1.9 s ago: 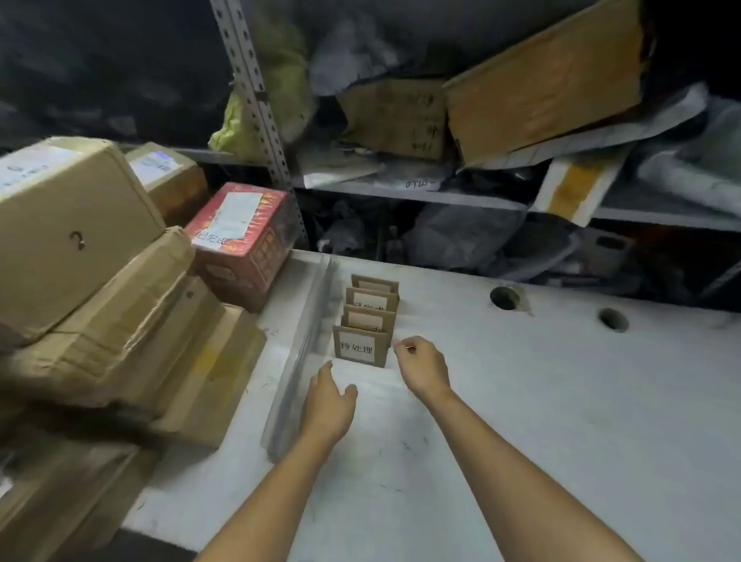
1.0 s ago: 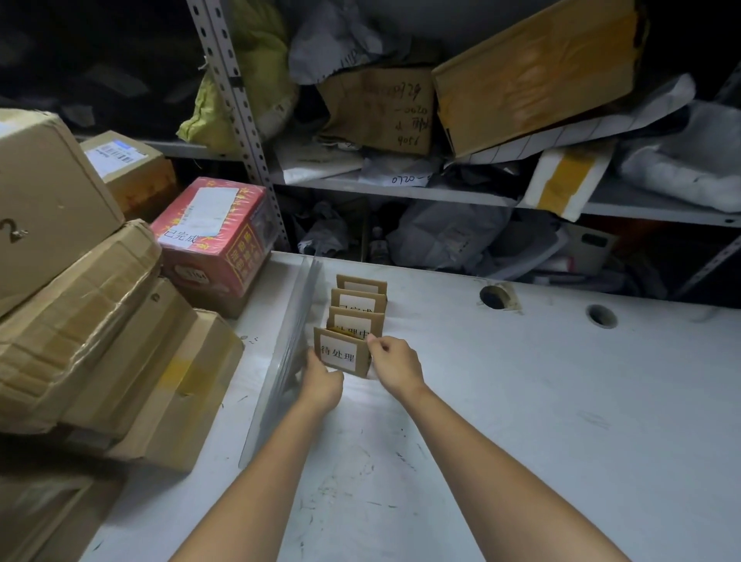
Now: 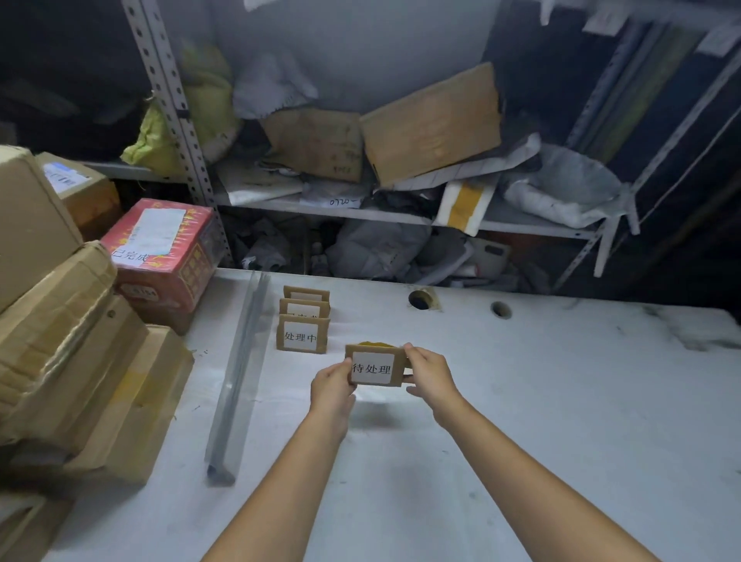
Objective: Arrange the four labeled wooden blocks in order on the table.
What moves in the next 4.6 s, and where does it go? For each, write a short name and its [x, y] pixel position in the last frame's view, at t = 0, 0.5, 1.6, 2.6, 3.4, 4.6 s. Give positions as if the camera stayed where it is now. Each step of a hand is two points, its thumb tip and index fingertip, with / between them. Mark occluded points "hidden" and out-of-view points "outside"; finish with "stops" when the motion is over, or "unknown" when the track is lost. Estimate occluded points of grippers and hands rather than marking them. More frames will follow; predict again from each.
wooden block labeled 待处理: [374, 366] [438, 330] [432, 325] stops
wooden block labeled 处理中: [302, 335] [302, 335] [302, 335] [311, 335] [500, 335] [541, 333]
left hand: [349, 363]/[356, 367] [437, 337]/[427, 330] [335, 359]/[328, 348] [285, 337]/[290, 333] [479, 332]/[482, 331] [443, 375]/[442, 372]
right hand: [408, 345]/[392, 355] [461, 311]/[448, 323] [435, 298]/[430, 297] [337, 311]/[327, 329] [528, 315]/[518, 329] [530, 303]/[523, 300]

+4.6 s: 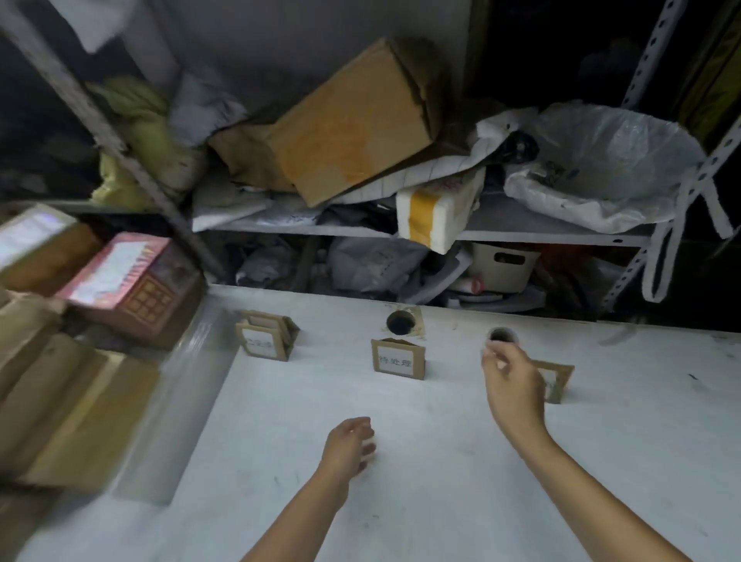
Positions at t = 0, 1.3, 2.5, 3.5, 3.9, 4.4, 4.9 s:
wooden block labeled 已完成: [261, 342] [267, 350] [641, 419] [693, 409] [686, 407] stops
left hand: [369, 430]/[374, 423] [231, 345]/[246, 348] [623, 412]/[631, 423] [644, 404]/[650, 420] [449, 470]/[448, 477] [243, 360]/[239, 351] [243, 322]/[259, 326]
right hand: [487, 351]/[483, 344] [279, 329]/[274, 350] [699, 396]/[678, 420] outside/[734, 400] [590, 346]/[580, 340] [298, 324]/[299, 329] [278, 307]/[273, 322]

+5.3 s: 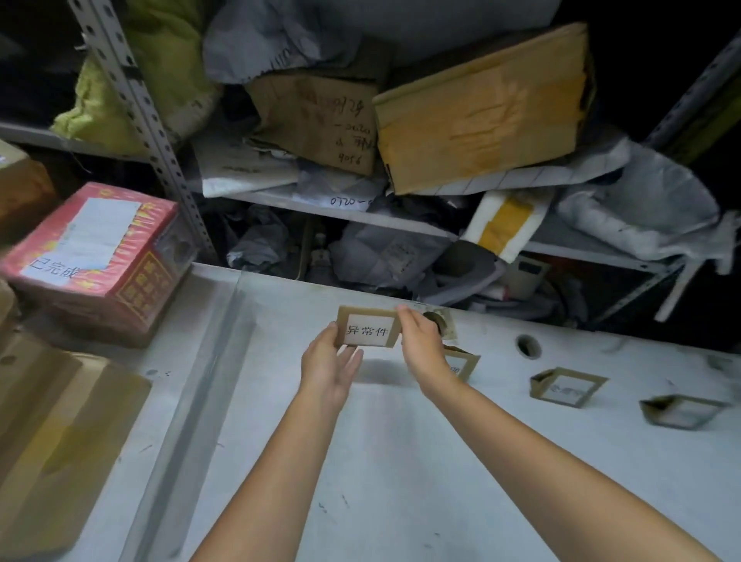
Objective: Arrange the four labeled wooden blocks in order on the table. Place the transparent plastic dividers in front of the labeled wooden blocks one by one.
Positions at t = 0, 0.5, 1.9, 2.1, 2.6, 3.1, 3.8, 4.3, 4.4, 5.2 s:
wooden block labeled 异常件: [368, 328] [622, 396] outside outside outside stops
transparent plastic divider: [199, 417] [199, 417] [199, 417] [199, 417] [199, 417] [199, 417] [199, 417] [199, 417] [199, 417] [210, 406]
left hand: [337, 327]/[345, 327] [610, 407]/[609, 403] outside outside outside outside/[739, 435] outside outside outside [159, 450]/[164, 456]
right hand: [403, 306]/[386, 319] [693, 371]/[661, 397] outside outside outside outside outside/[563, 530] [277, 508]/[290, 441] [259, 478]/[275, 422] [189, 433]/[224, 404]

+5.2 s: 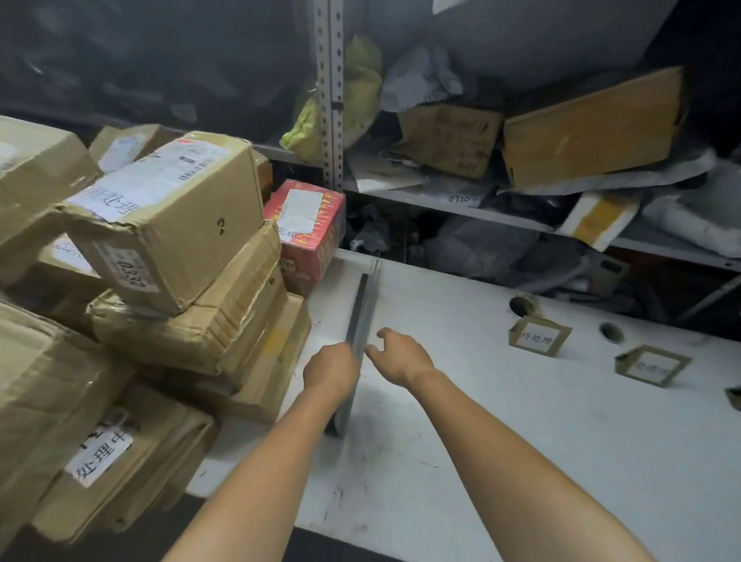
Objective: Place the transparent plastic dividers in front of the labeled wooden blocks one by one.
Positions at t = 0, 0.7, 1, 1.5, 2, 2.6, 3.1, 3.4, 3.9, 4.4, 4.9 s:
transparent plastic divider: [359, 342] [354, 319] [444, 300] [606, 382] [602, 402] [604, 407] [605, 411] [608, 411] [628, 418] [593, 393] [593, 393]
left hand: [346, 355]/[344, 362] [342, 307]/[339, 321] [446, 305]/[444, 318] [655, 409]/[614, 402] [650, 423]/[621, 412] [642, 437]/[622, 410] [636, 439]/[618, 413] [642, 439]/[619, 415] [614, 422]/[599, 403] [373, 340]/[378, 332] [357, 366]/[358, 359]
right hand: [369, 343]/[382, 333] [344, 252]/[357, 260] [460, 246]/[464, 245] [637, 330]/[635, 328] [612, 350]/[604, 347] [613, 358]/[601, 355] [614, 359]/[600, 357] [615, 359]/[602, 359] [635, 355]/[638, 346] [446, 320]/[448, 313] [369, 312]/[381, 312]

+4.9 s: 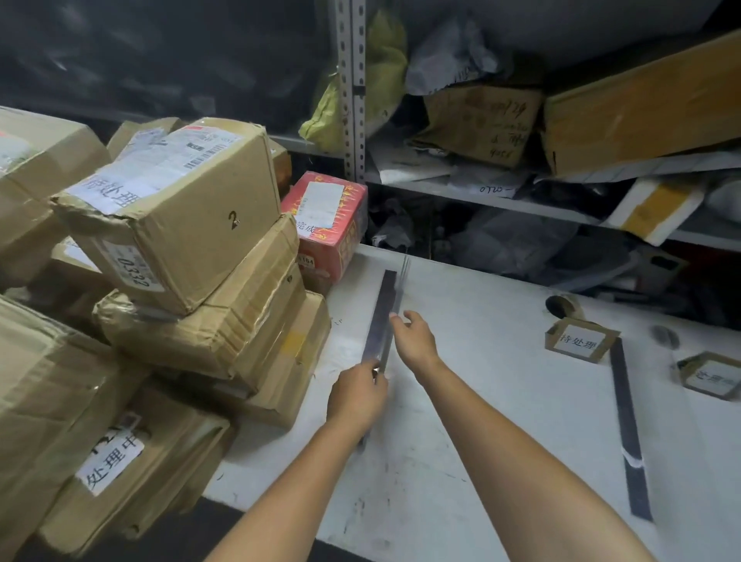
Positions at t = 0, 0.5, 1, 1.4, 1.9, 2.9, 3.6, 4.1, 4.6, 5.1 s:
transparent plastic divider: [383, 342] [379, 339] [410, 275] [549, 358] [691, 465] [661, 525] [664, 526] [667, 530] [658, 512] [658, 512]
left hand: [379, 370]/[380, 363] [350, 351]/[356, 356] [390, 330]/[399, 337] [591, 355]/[562, 338] outside outside/[717, 513] [735, 560]/[725, 509] outside/[694, 502] [549, 445]/[541, 419] [365, 354]/[361, 342]
right hand: [393, 312]/[405, 312] [378, 292]/[400, 289] [421, 211]/[433, 217] [581, 270]/[583, 270] [716, 364]/[693, 351] [691, 427]/[663, 416] [703, 419]/[669, 412] [714, 416]/[678, 408] [657, 346]/[636, 339] [407, 331]/[412, 329]

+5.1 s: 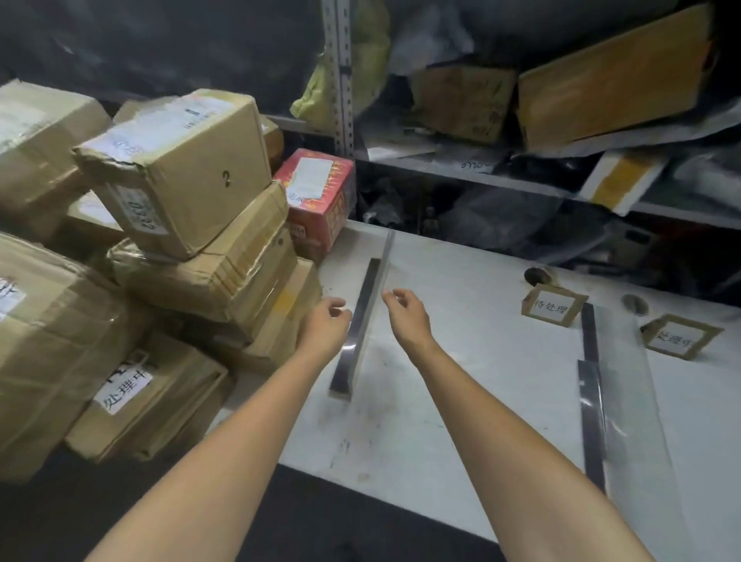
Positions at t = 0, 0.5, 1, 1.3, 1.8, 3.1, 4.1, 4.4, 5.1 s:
transparent plastic divider: [361, 321] [367, 308] [378, 259] [489, 274] outside outside outside outside hidden
left hand: [347, 309]/[344, 301] [355, 324]/[355, 327] [370, 274]/[366, 279] [501, 278]/[489, 282] outside outside outside outside/[721, 350] [355, 334]/[345, 326]
right hand: [385, 289]/[392, 290] [370, 282]/[385, 284] [381, 193]/[395, 207] [513, 183]/[509, 194] outside outside outside outside [406, 306]/[407, 304]

